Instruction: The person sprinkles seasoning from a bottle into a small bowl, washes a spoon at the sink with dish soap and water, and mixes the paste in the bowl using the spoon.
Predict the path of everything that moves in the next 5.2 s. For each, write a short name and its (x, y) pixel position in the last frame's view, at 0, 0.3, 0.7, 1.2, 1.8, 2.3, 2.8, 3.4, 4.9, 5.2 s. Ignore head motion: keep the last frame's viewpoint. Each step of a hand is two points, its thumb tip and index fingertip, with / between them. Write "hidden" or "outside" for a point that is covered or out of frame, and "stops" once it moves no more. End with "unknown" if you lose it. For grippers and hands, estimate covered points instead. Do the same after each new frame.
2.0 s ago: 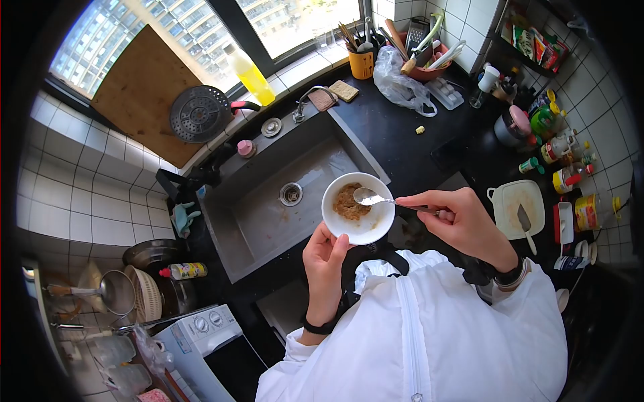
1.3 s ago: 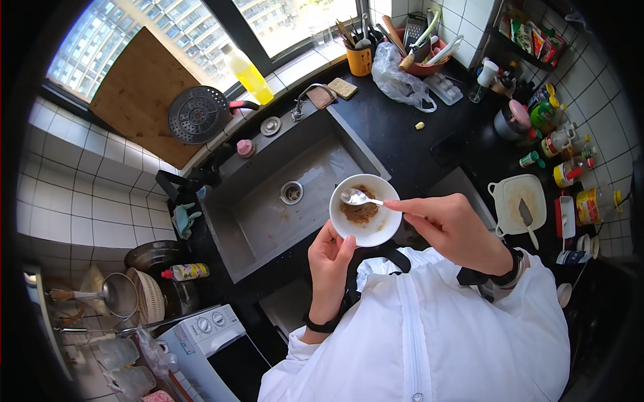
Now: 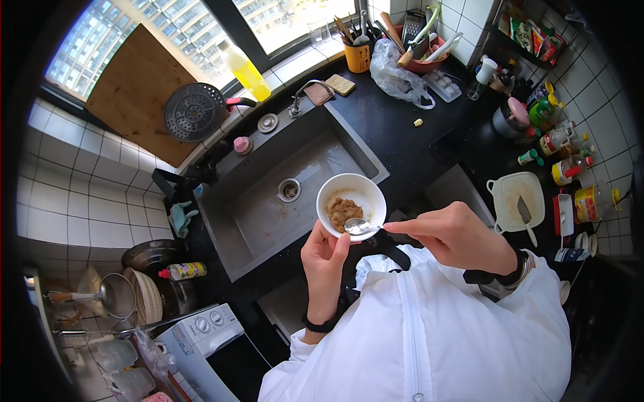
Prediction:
small white bowl with brown paste: (351, 207) (357, 208) (361, 210) (369, 217) (411, 212) (419, 197) (355, 203) (349, 204) (512, 357) outside
metal spoon with pink beaded handle: (382, 227) (389, 198) (389, 217) (416, 210) (439, 208) (441, 191) (375, 184) (368, 186) (508, 373) outside
left hand: (345, 233)/(346, 221) (347, 234)/(344, 235) (346, 235)/(345, 237) (348, 232)/(344, 244) (390, 223)/(391, 217) (406, 213)/(400, 199) (354, 224)/(340, 211) (350, 225)/(334, 215) (497, 360)/(502, 353) outside
right hand: (419, 234)/(394, 224) (423, 211)/(402, 198) (426, 218)/(399, 214) (456, 209)/(430, 210) (456, 217)/(453, 207) (477, 166)/(467, 153) (456, 165)/(451, 143) (462, 156)/(458, 137) outside outside

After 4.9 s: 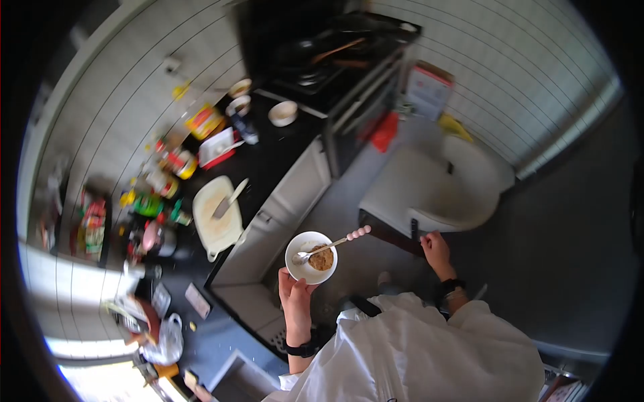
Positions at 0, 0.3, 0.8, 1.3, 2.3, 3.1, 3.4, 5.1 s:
small white bowl with brown paste: (311, 257) (393, 161) (364, 83) (368, 48) (451, 9) (545, 47) (579, 78) (597, 167)
metal spoon with pink beaded handle: (333, 244) (414, 154) (380, 82) (378, 46) (459, 12) (547, 42) (583, 74) (593, 159)
left hand: (312, 286)/(306, 279) (378, 176)/(377, 168) (349, 88)/(350, 85) (358, 50)/(361, 52) (446, 3)/(446, 9) (541, 40)/(546, 47) (576, 70)/(579, 79) (599, 200)/(595, 198)
right hand: (418, 247)/(423, 248) (473, 228)/(473, 230) (422, 172)/(420, 173) (403, 135)/(401, 138) (456, 112)/(456, 114) (516, 137)/(514, 140) (566, 135)/(565, 136) (593, 153)/(593, 168)

